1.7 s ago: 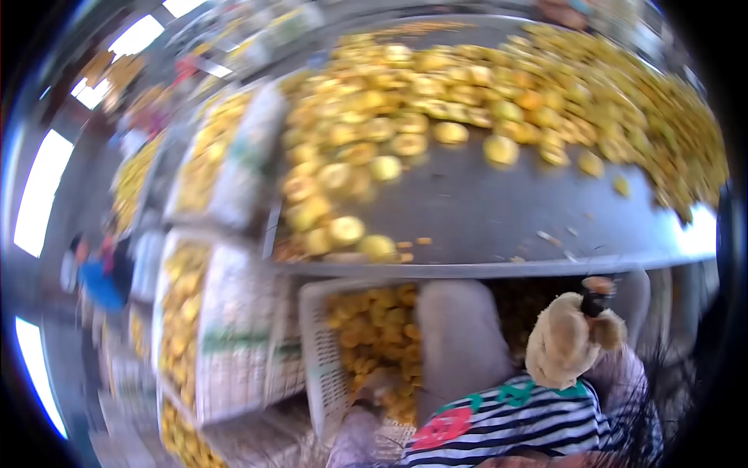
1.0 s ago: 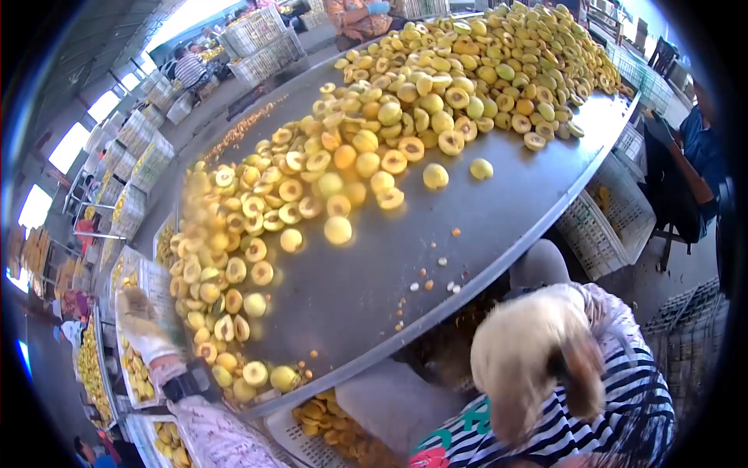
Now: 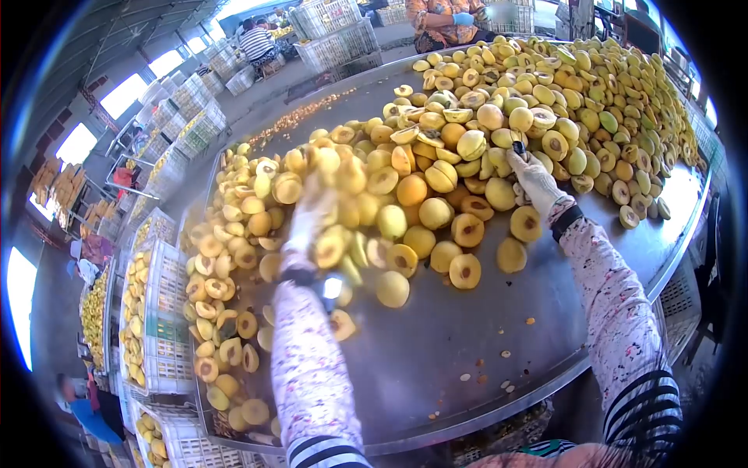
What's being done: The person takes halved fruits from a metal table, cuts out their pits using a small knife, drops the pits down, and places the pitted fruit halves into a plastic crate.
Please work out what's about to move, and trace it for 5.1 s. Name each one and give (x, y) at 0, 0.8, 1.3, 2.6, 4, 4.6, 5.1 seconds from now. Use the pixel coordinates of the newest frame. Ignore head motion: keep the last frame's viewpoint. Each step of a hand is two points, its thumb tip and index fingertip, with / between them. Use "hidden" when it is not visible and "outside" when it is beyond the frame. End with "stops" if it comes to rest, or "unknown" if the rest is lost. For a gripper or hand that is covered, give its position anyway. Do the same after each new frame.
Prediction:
small pitting knife with loop blade: (519, 150) (519, 294) outside outside outside outside outside
pale yellow peach half: hidden hidden (374, 425) outside outside outside outside
left hand: (331, 194)/(319, 180) (391, 366)/(378, 334) (401, 421)/(393, 407) outside/(456, 458) outside/(512, 453) outside outside/(474, 459)
right hand: (510, 152)/(510, 164) (510, 330)/(517, 312) outside outside outside outside outside

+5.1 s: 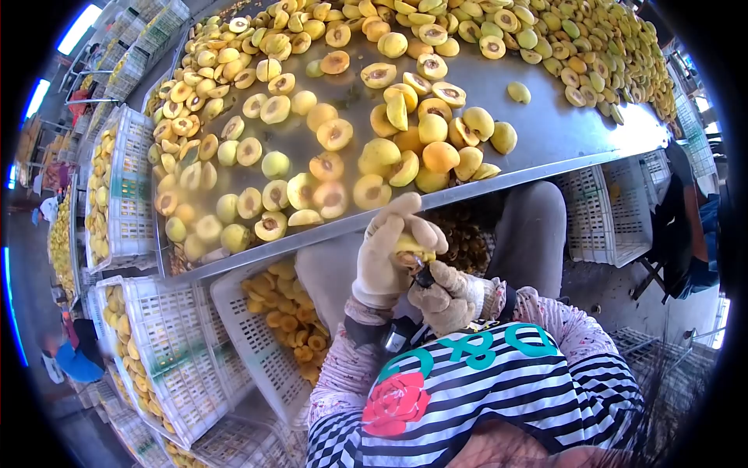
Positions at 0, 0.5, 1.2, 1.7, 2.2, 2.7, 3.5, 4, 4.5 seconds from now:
small pitting knife with loop blade: (422, 275) (446, 253) (469, 228) (438, 235) (439, 261) (428, 255) (442, 271) (426, 247) (454, 247)
yellow peach half: (372, 191) (372, 191) (404, 224) (418, 243) (388, 247) (411, 238) (433, 246) hidden hidden
left hand: (394, 223)/(418, 199) (342, 268)/(343, 255) (420, 215)/(413, 202) (410, 239)/(411, 237) (358, 232)/(381, 220) (390, 207)/(413, 210) (430, 220)/(460, 211) (313, 265)/(319, 254) (347, 199)/(332, 186)
right hand: (439, 259)/(446, 304) (457, 254)/(466, 289) (454, 250)/(451, 228) (422, 260)/(424, 238) (427, 286)/(423, 287) (422, 268)/(412, 274) (444, 277)/(449, 308) (431, 252)/(436, 288) (453, 265)/(458, 286)

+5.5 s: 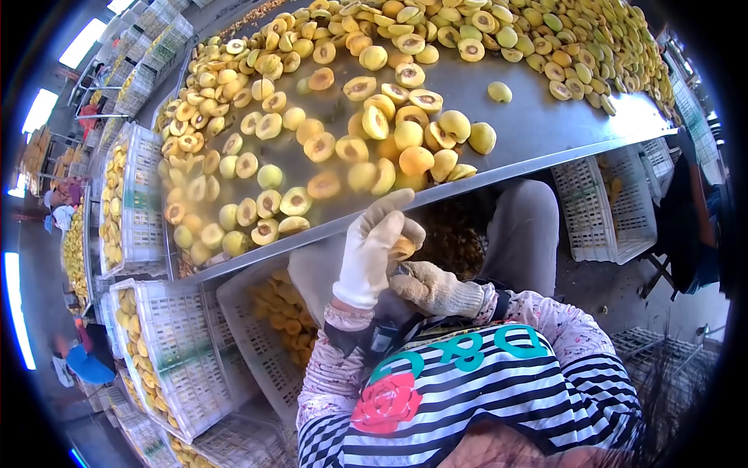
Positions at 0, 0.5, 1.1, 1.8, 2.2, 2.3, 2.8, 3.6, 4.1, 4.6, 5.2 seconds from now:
small pitting knife with loop blade: (401, 269) (393, 252) (397, 273) (396, 279) (401, 284) (422, 263) (423, 234) (397, 253) (376, 260) (385, 267) (423, 267)
orange-yellow peach half: (401, 247) (380, 234) (386, 244) (387, 257) (377, 227) (369, 220) hidden hidden hidden hidden hidden
yellow peach half: (293, 225) (293, 225) (293, 225) (293, 225) (293, 225) (293, 225) (293, 225) (345, 239) (356, 249) (371, 246) (417, 235)
left hand: (393, 211)/(408, 199) (359, 205)/(386, 205) (369, 204)/(401, 211) (369, 217)/(404, 229) (335, 200)/(380, 192) (331, 203)/(363, 188) (280, 231)/(274, 221) (340, 232)/(344, 214) (333, 232)/(354, 226) (354, 224)/(369, 207) (423, 213)/(443, 212)
right hand: (391, 277)/(393, 292) (385, 263)/(385, 281) (387, 285)/(394, 303) (386, 287)/(400, 307) (411, 280)/(430, 308) (418, 260)/(427, 291) (418, 244)/(418, 271) (390, 269)/(391, 274) (366, 272)/(371, 268) (375, 278)/(382, 290) (419, 276)/(436, 299)

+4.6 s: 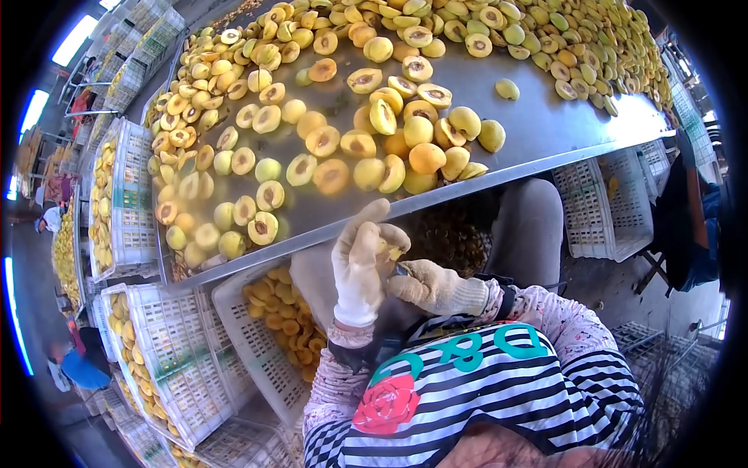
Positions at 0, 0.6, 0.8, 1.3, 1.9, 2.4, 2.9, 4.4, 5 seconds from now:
small pitting knife with loop blade: (399, 270) (441, 271) (450, 310) (427, 275) (404, 311) (420, 279) (422, 258) (415, 275) (444, 240)
yellow peach half: (388, 250) (440, 239) (434, 231) (423, 251) (353, 267) hidden hidden hidden hidden
yellow peach half: (263, 227) (263, 227) (263, 227) (263, 227) (263, 227) (278, 220) (413, 244) (406, 246) (346, 276)
left hand: (369, 226)/(384, 208) (443, 216)/(462, 214) (415, 201)/(439, 191) (408, 220)/(433, 211) (330, 241)/(352, 225) (287, 216)/(268, 209) (372, 221)/(409, 220) (385, 219)/(404, 199) (347, 251)/(344, 228)
right hand: (389, 283)/(394, 294) (438, 281)/(453, 304) (451, 306)/(472, 320) (423, 282)/(438, 307) (409, 319)/(429, 329) (428, 296)/(422, 305) (418, 272)/(413, 277) (429, 258)/(436, 302) (443, 245)/(442, 274)

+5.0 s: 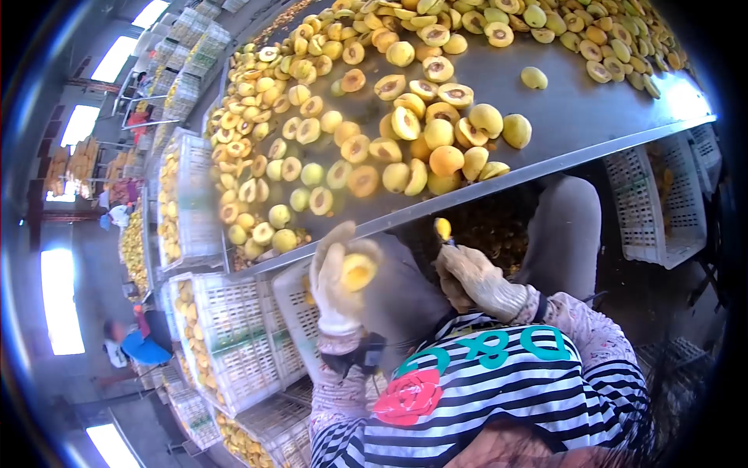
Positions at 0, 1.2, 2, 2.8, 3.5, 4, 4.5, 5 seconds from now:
small pitting knife with loop blade: (448, 242) (415, 264) (413, 267) (431, 241) (436, 236) (439, 233) (415, 248) (420, 259)
pale yellow peach half: (320, 200) (392, 251) (411, 245) hidden hidden hidden hidden hidden
orange-yellow peach half: (363, 180) (363, 180) (363, 180) (363, 180) (381, 211) (396, 236) (402, 232) (415, 239)
left hand: (358, 251)/(358, 231) (370, 231)/(388, 221) (392, 230)/(408, 210) (325, 268)/(326, 255) (493, 178)/(496, 166) (384, 241)/(380, 224) (367, 214)/(375, 210) (396, 217)/(412, 207)
right hand: (445, 248)/(446, 275) (399, 277)/(408, 277) (427, 260)/(432, 296) (429, 256)/(437, 283) (433, 248)/(433, 246) (429, 255)/(428, 275) (399, 258)/(409, 265) (407, 270)/(420, 287)

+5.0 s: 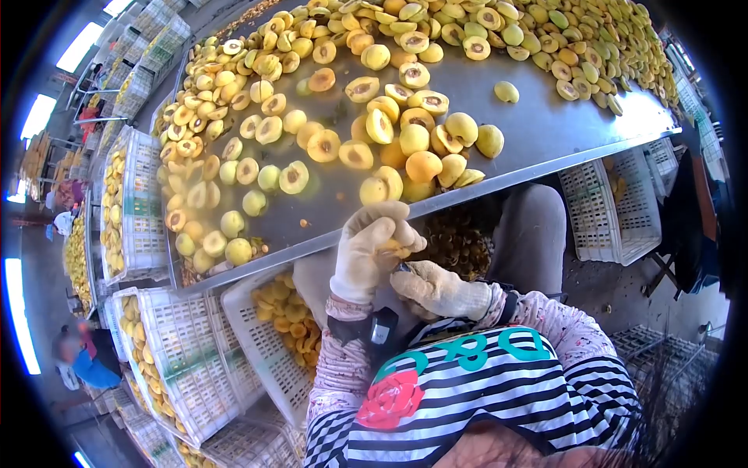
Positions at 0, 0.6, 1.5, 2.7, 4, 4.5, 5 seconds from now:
small pitting knife with loop blade: (404, 268) (431, 304) (415, 254) (425, 304) (402, 289) (377, 256) (397, 243)
orange-yellow peach half: (395, 247) (408, 259) hidden hidden hidden hidden hidden
yellow-green peach half: (293, 178) (293, 178) (336, 195) (396, 252) hidden hidden hidden
greenish-yellow peach half: (233, 223) (233, 223) (233, 223) (233, 223) (233, 223) (290, 241) (381, 252)
left hand: (385, 223)/(402, 212) (393, 224)/(407, 206) (337, 193)/(328, 174) (380, 219)/(402, 213) (243, 263)/(240, 252) (275, 236)/(287, 212) (375, 251)/(383, 235)
right hand: (393, 280)/(405, 297) (450, 296)/(460, 322) (411, 275)/(416, 292) (433, 301)/(450, 324) (402, 310)/(407, 305) (370, 276)/(375, 281) (388, 269)/(390, 279)

